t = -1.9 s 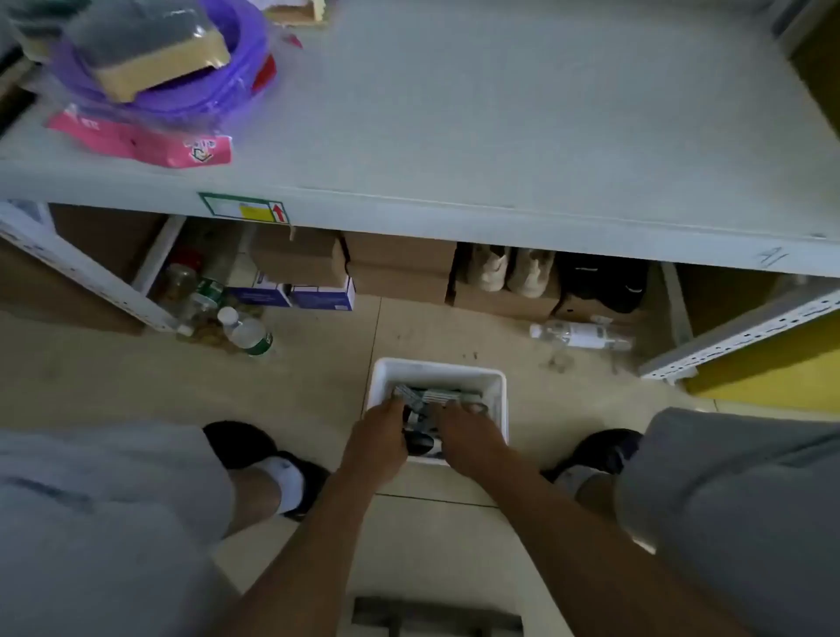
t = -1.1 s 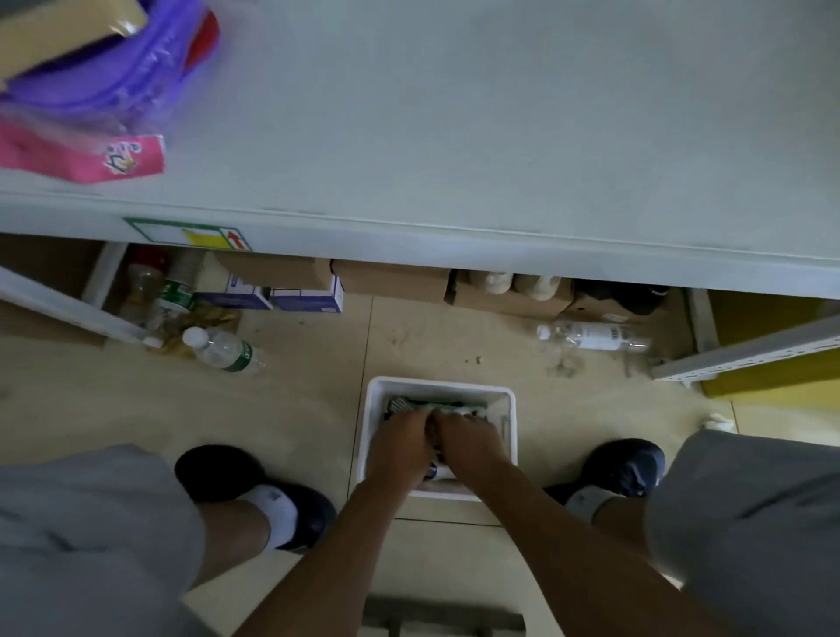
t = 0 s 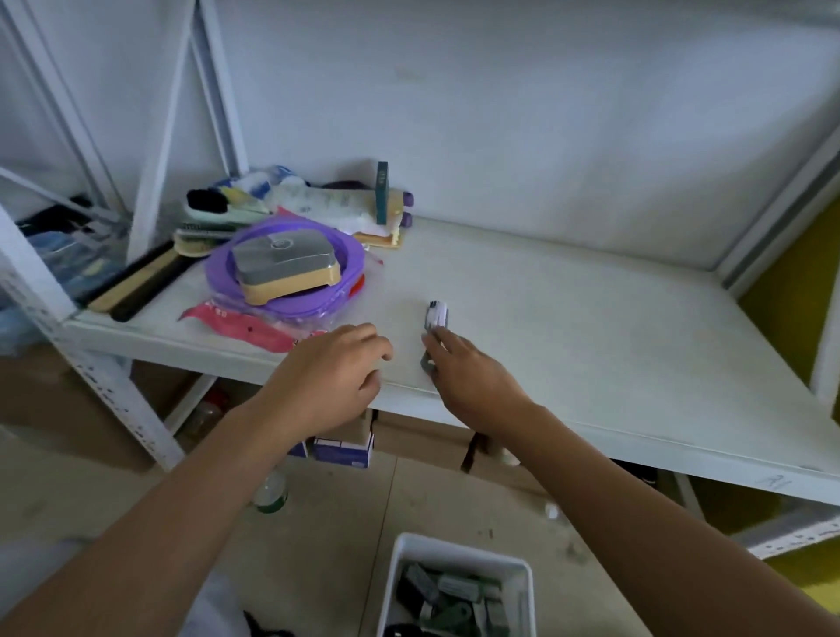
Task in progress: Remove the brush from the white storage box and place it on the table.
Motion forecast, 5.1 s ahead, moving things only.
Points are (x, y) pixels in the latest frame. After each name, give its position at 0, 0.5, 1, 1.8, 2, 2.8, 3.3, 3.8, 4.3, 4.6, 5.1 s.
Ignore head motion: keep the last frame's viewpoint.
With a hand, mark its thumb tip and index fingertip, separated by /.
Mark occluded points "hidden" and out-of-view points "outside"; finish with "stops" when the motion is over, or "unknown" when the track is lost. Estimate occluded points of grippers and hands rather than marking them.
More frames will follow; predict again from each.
green brush with white bristles: outside outside outside hidden hidden (485, 341) (469, 335) stops
left hand: (384, 367)/(396, 351) (407, 394)/(417, 379) (421, 555)/(450, 476) (424, 535)/(449, 467) (420, 532)/(446, 463) (404, 411)/(415, 382) (415, 401)/(432, 369) (423, 485)/(441, 447) (420, 503)/(436, 462) (412, 504)/(421, 471) (405, 516)/(412, 481)
right hand: (436, 368)/(428, 338) (436, 402)/(436, 380) (514, 596)/(511, 581) (489, 626)/(488, 611) (501, 597)/(495, 585) (508, 357)/(488, 343) (488, 374)/(476, 356) (480, 494)/(467, 488) (461, 598)/(462, 597) (450, 596)/(448, 586) (456, 600)/(465, 608)

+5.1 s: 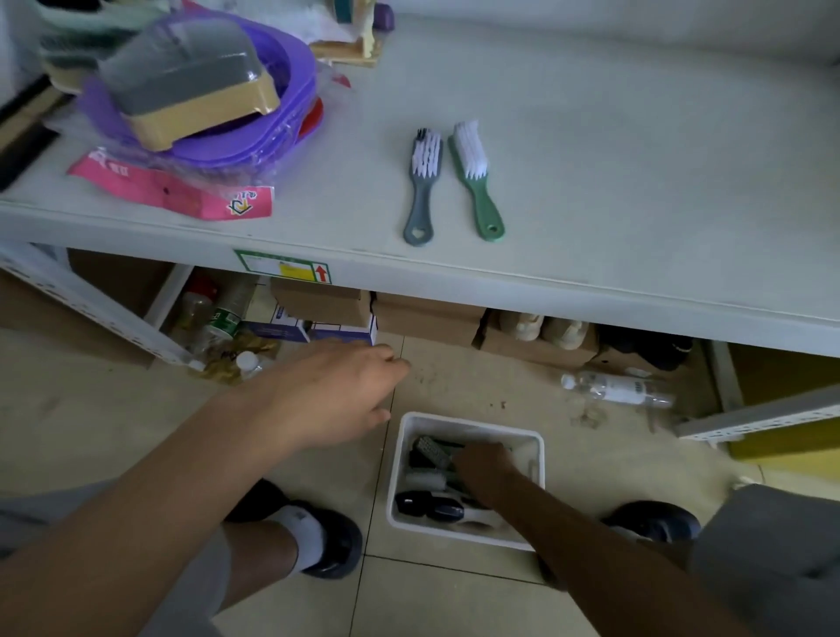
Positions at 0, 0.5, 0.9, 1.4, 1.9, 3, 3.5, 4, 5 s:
green brush with white bristles: hidden (462, 396) (563, 183) (520, 180) stops
white shoe polish bottle with black cap: hidden hidden hidden hidden hidden (451, 472) (516, 279) (481, 22) (454, 41)
left hand: (397, 410)/(406, 371) (381, 364)/(382, 350) (389, 359)/(391, 353) (415, 350)/(425, 332) (392, 410)/(410, 365) (404, 407)/(417, 363) (379, 306)/(393, 266) (392, 233)/(399, 162) (383, 315)/(390, 303)
right hand: (467, 470)/(476, 477) (530, 410)/(541, 410) (593, 229)/(597, 231) (565, 221)/(556, 207) (477, 394)/(475, 402) (456, 479)/(454, 455) (509, 300)/(517, 269) (477, 31)/(487, 33) (442, 298)/(453, 292)

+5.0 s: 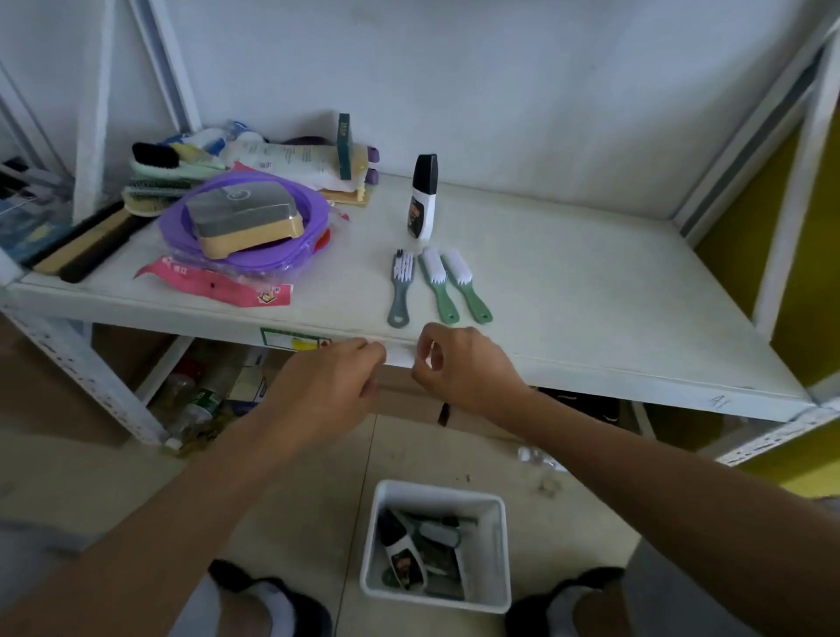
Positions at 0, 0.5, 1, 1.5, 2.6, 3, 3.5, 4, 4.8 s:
white shoe polish bottle with black cap: (402, 550) (402, 550) (392, 541) (400, 545) (391, 538) (417, 481) (480, 265) (470, 199) (462, 201)
left hand: (377, 371)/(381, 364) (383, 407)/(381, 394) (390, 423)/(393, 401) (396, 428)/(398, 405) (387, 444)/(395, 417) (380, 432)/(382, 407) (393, 332)/(407, 308) (384, 313)/(393, 286) (389, 391)/(396, 378)
right hand: (417, 361)/(425, 357) (412, 515)/(412, 503) (390, 533)/(398, 512) (405, 539)/(411, 508) (388, 528)/(401, 494) (400, 480)/(419, 441) (461, 247)/(494, 228) (468, 182)/(487, 171) (425, 425)/(419, 408)

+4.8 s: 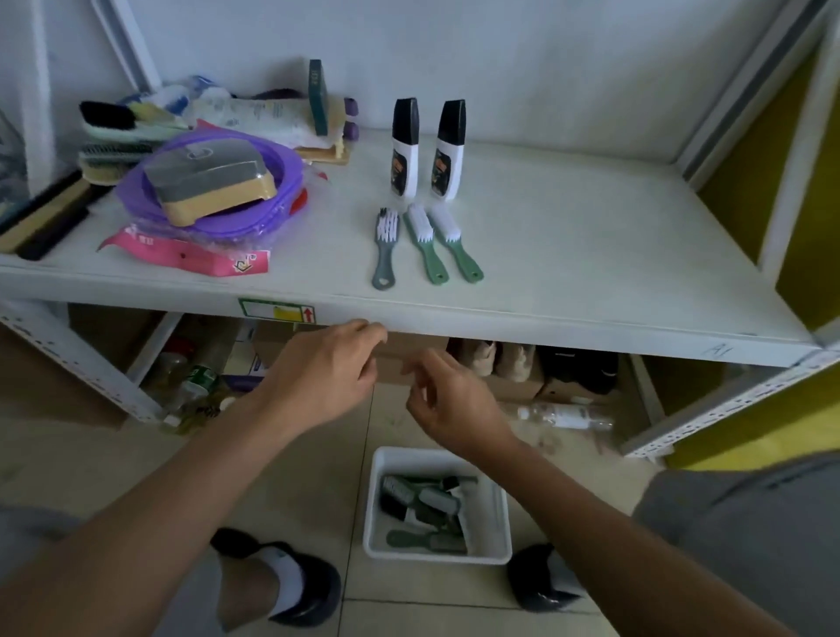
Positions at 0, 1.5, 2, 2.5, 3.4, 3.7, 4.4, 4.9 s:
dark green brush with white bristles: hidden (416, 480) (470, 355) (501, 232) (497, 239) stops
large green brush with white bristles: hidden (430, 490) (486, 381) (515, 251) (505, 253) stops
white tube with black cap: hidden hidden (467, 488) (467, 488) (467, 488) (458, 479) (419, 475) (512, 228)
left hand: (376, 357)/(383, 343) (379, 448)/(374, 434) (394, 337)/(393, 331) (422, 332)/(421, 314) (379, 399)/(384, 358) (379, 389)/(383, 348) (381, 394)/(384, 368) (392, 346)/(397, 323)
right hand: (416, 390)/(409, 373) (427, 503)/(426, 492) (479, 387)/(477, 375) (506, 237)/(508, 237) (465, 514)/(468, 510) (430, 532)/(441, 509) (433, 478)/(417, 457) (501, 223)/(509, 221)

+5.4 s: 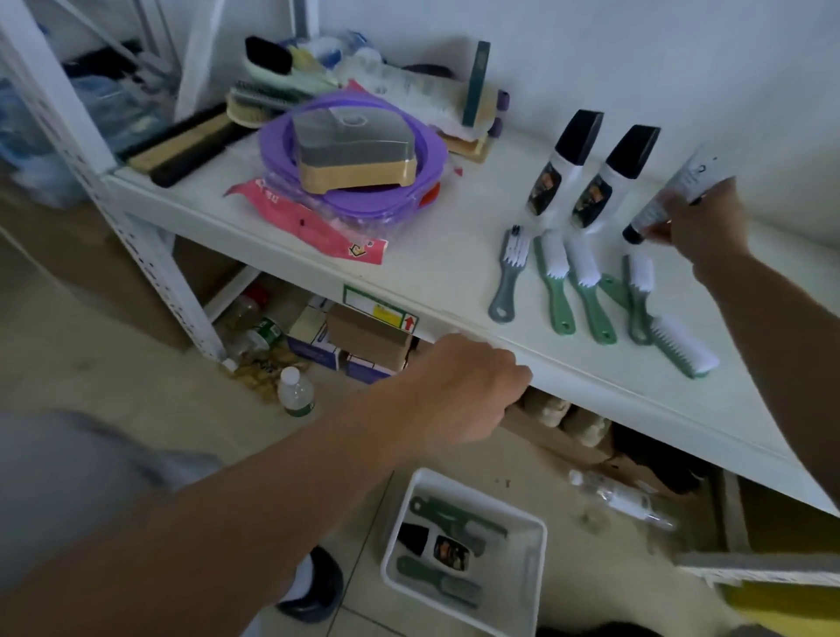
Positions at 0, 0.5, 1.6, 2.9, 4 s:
white tube with black cap: (676, 194) (654, 210) stops
white shoe polish bottle with black cap: (436, 546) (436, 546) (427, 547) (776, 234) (723, 220)
left hand: (504, 390)/(501, 387) (496, 393)/(489, 400) (472, 465)/(478, 455) (534, 367)/(544, 374) (495, 401)/(496, 417)
right hand: (669, 194)/(693, 191) (676, 224)/(711, 205) (437, 549)/(437, 527) (741, 220)/(788, 218) (622, 328)/(631, 346)

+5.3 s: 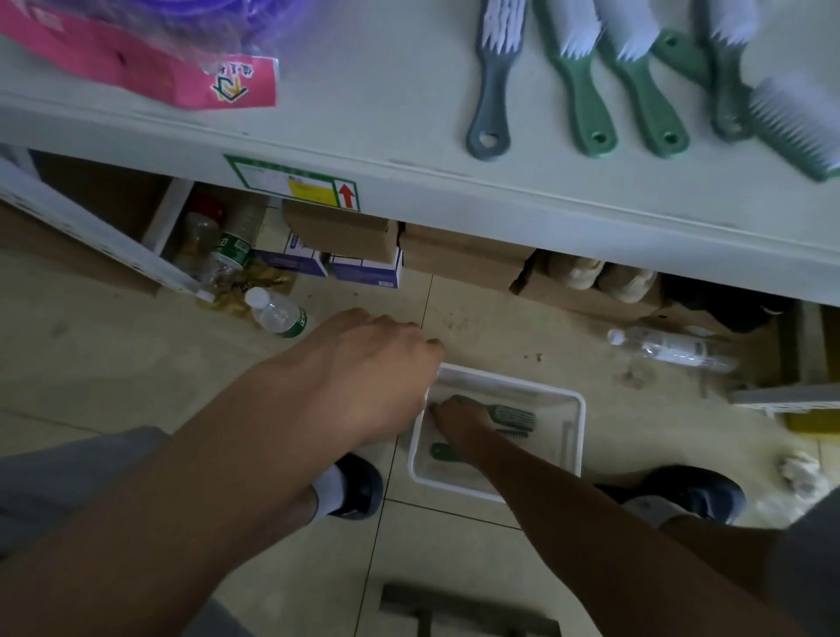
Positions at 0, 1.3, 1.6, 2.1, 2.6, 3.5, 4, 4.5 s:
dark green brush with white bristles: (480, 422) (453, 41) (451, 57) stops
green brush with white bristles: (459, 454) (459, 454) (459, 454) (459, 454) (459, 455) (450, 420) (600, 231) outside
left hand: (423, 372)/(426, 357) (366, 158)/(354, 180) (405, 196)/(398, 217) (426, 367)/(428, 338) (430, 380)/(432, 346) (414, 381)/(409, 350) (443, 226)/(471, 208) (445, 267)/(468, 260)
right hand: (435, 426)/(443, 414) (471, 140)/(479, 72) (506, 217)/(481, 183) (480, 401)/(473, 397) (442, 452)/(457, 442) (473, 410)/(457, 390) (751, 183)/(703, 200) outside

